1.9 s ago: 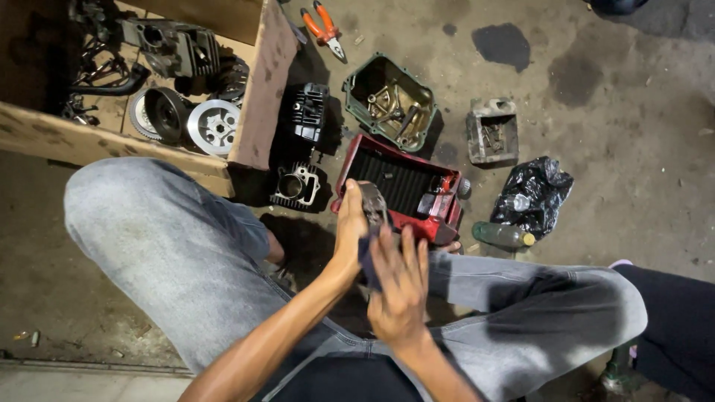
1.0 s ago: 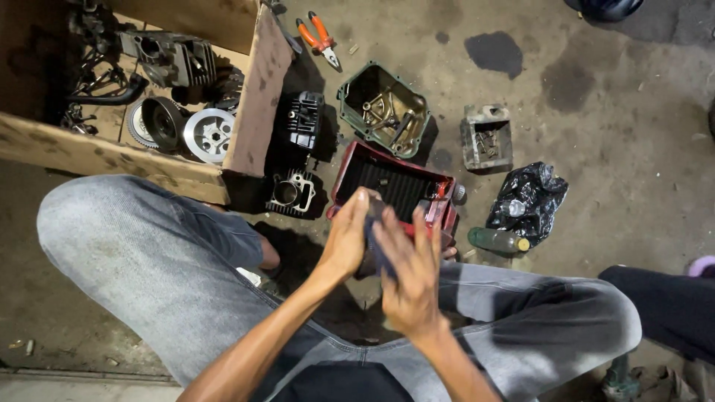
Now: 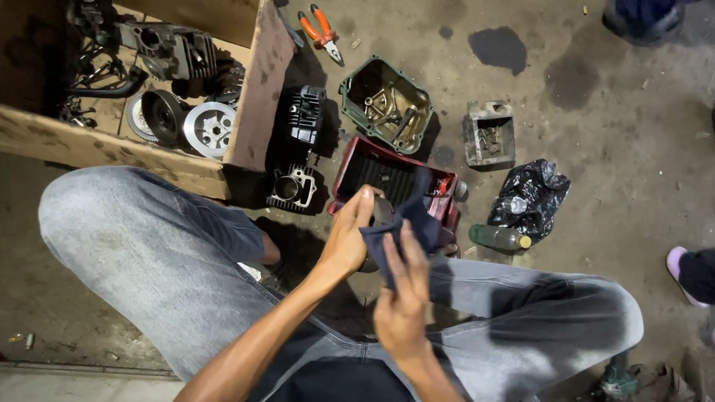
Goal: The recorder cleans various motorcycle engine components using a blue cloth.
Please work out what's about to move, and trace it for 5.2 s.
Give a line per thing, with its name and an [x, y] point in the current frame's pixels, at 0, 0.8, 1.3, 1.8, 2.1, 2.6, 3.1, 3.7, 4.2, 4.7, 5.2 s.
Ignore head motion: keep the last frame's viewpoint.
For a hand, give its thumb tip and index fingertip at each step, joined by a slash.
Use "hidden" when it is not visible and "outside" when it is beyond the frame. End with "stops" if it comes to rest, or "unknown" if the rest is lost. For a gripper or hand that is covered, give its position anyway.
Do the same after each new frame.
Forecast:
round metal centrifugal clutch: [380, 221] [375, 217] [367, 226] [374, 222] [374, 221] [374, 234] [370, 228] [384, 233] [408, 226] [370, 228] [368, 223]
dark blue cloth: [400, 232] [375, 242] [401, 277] [377, 221] [371, 234] [435, 261] [373, 282] [399, 263] [436, 245] [434, 252] [375, 249]
left hand: [364, 192]/[383, 204] [359, 195]/[378, 208] [353, 187]/[379, 199] [365, 200]/[381, 209] [355, 195]/[376, 209] [356, 196]/[377, 200] [354, 194]/[372, 201] [378, 205]/[373, 197] [387, 197]/[392, 201] [348, 178]/[369, 205] [349, 185]/[363, 211]
right hand: [386, 273]/[389, 237] [381, 278]/[382, 228] [453, 265]/[436, 247] [375, 253]/[384, 213] [372, 267]/[376, 230] [476, 271]/[464, 252] [394, 300]/[383, 272] [409, 250]/[397, 226] [427, 249]/[428, 234] [448, 295]/[445, 269] [376, 287]/[378, 244]

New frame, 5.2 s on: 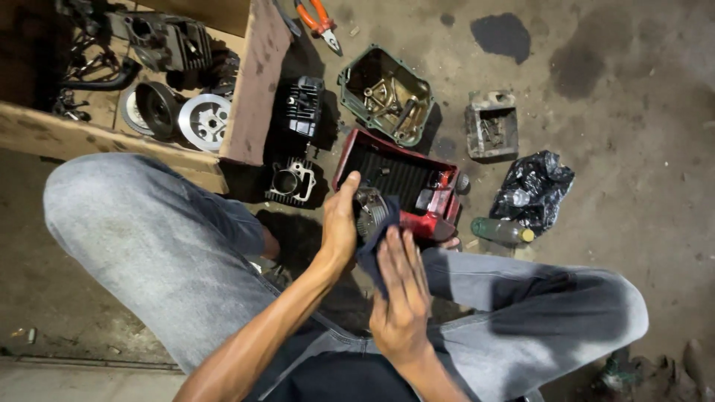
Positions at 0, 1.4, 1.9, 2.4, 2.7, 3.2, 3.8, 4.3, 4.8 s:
round metal centrifugal clutch: [372, 218] [370, 227] [377, 224] [382, 243] [382, 238] [374, 239] [379, 239] [380, 243] [383, 245]
dark blue cloth: [380, 243] [421, 268] [380, 256] [424, 283] [405, 246] [381, 230] [389, 245] [390, 247] [424, 262]
left hand: [353, 180]/[367, 206] [347, 178]/[365, 199] [357, 188]/[358, 211] [366, 201]/[366, 218] [376, 208]/[374, 222] [366, 202]/[363, 220] [370, 201]/[369, 219] [373, 208]/[372, 223] [373, 206]/[375, 222]
right hand: [381, 282]/[382, 238] [463, 286]/[453, 265] [376, 291]/[382, 250] [453, 299]/[439, 271] [400, 289]/[403, 244] [387, 273]/[382, 231] [394, 283]/[389, 239] [399, 279]/[393, 237] [428, 302]/[435, 282]

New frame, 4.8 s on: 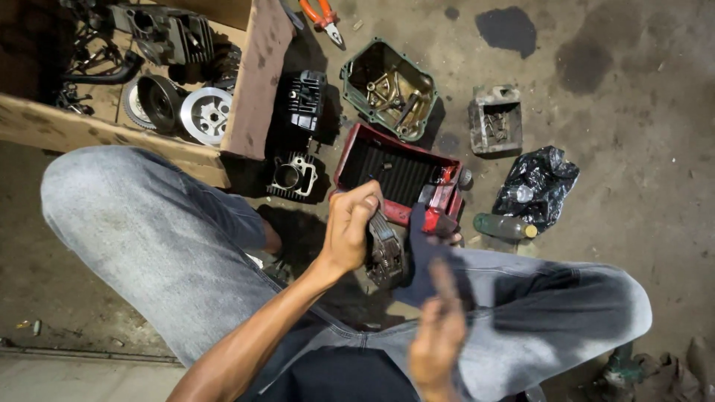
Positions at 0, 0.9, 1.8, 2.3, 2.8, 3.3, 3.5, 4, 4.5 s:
round metal centrifugal clutch: [383, 246] [382, 251] [376, 244] [383, 251] [384, 249] [382, 248] [385, 240] [393, 238] [433, 215]
dark blue cloth: [425, 262] [430, 287] [405, 270] [437, 276] [421, 282] [387, 245] [396, 268] [413, 269] [445, 250]
left hand: [373, 206]/[375, 222] [369, 213]/[376, 226] [360, 204]/[374, 220] [364, 205]/[377, 223] [366, 209]/[376, 224] [378, 214]/[380, 227] [368, 204]/[374, 220] [378, 196]/[380, 209] [417, 210]/[411, 194]
right hand: [428, 303]/[435, 283] [465, 281]/[444, 266] [389, 281]/[392, 264] [453, 278]/[459, 267] [473, 266]/[452, 252] [390, 269]/[393, 232] [394, 289]/[399, 255] [415, 259]/[426, 227] [452, 244]/[472, 224]

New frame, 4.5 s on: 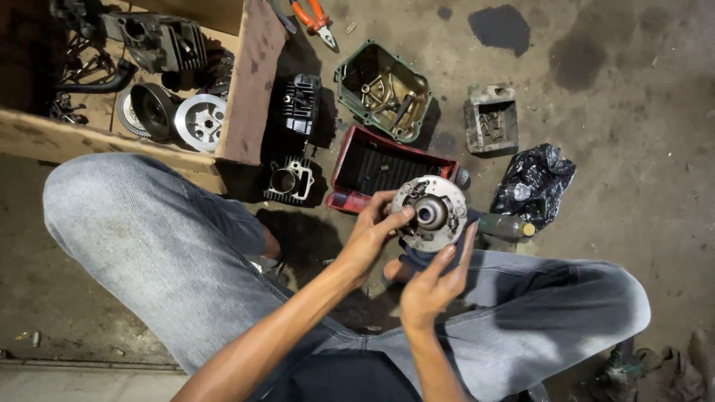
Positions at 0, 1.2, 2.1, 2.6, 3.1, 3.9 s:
round metal centrifugal clutch: [428, 213] [365, 217] [361, 222] [367, 237] [369, 267] [366, 258]
dark blue cloth: [441, 248] [359, 241] [397, 283] [380, 248] [391, 244] [382, 252]
left hand: [412, 209]/[406, 193] [349, 189]/[360, 195] [338, 183]/[352, 189] [369, 203]/[372, 221] [377, 216]/[392, 219] [380, 220]/[396, 222]
right hand: [447, 242]/[467, 221] [354, 267]/[367, 223] [425, 280]/[424, 266] [381, 269]/[375, 247] [385, 277]/[380, 248] [370, 301]/[365, 270]

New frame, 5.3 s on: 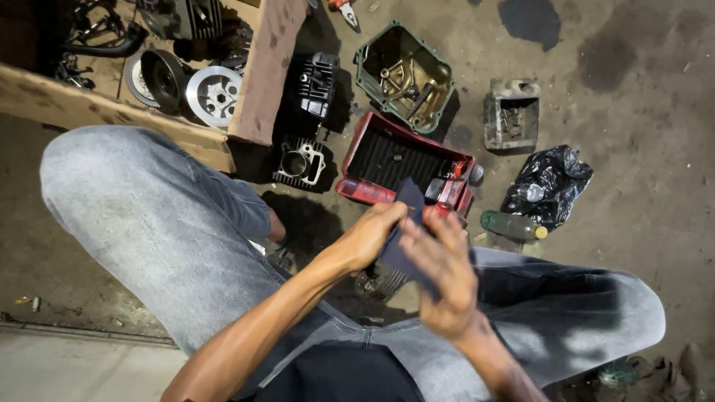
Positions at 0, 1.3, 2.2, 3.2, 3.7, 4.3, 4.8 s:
round metal centrifugal clutch: [382, 271] [379, 271] hidden [385, 250] [390, 241] [391, 253] [392, 257]
dark blue cloth: [408, 237] [401, 243] [405, 242] [411, 244] [413, 258] [410, 244] [413, 232]
left hand: [402, 207]/[409, 233] [401, 209]/[406, 232] [404, 202]/[406, 216] [388, 199]/[403, 203] [384, 196]/[398, 214] [394, 204]/[407, 206] [390, 199]/[400, 209]
right hand: [412, 267]/[396, 246] [398, 283]/[385, 263] [417, 323]/[373, 271] [422, 265]/[406, 229] [426, 282]/[408, 249] [411, 249]/[405, 213] [406, 262]/[407, 223]

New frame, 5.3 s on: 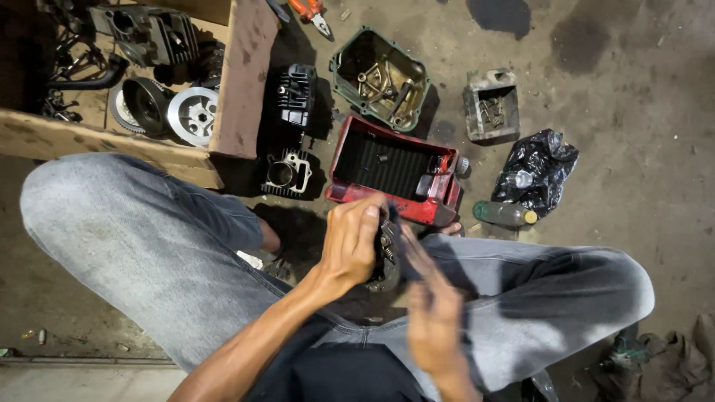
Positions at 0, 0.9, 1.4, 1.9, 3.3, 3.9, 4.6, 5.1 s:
round metal centrifugal clutch: [383, 252] [379, 241] [408, 223] [403, 216] [382, 216] [395, 219] [392, 231] [386, 230]
dark blue cloth: [407, 250] [424, 274] [434, 246] [438, 236] [416, 222] [434, 209] [420, 212] [399, 214]
left hand: [375, 210]/[379, 227] [355, 192]/[371, 209] [397, 201]/[398, 187] [373, 182]/[398, 184] [352, 174]/[367, 193] [357, 182]/[393, 174] [373, 191]/[413, 177] [372, 192]/[401, 175]
right hand: [416, 284]/[399, 240] [455, 275]/[437, 266] [429, 223]/[422, 222] [410, 250]/[410, 245] [422, 228]/[412, 213] [446, 199]/[429, 199] [423, 237]/[426, 199] [387, 241]/[386, 202]

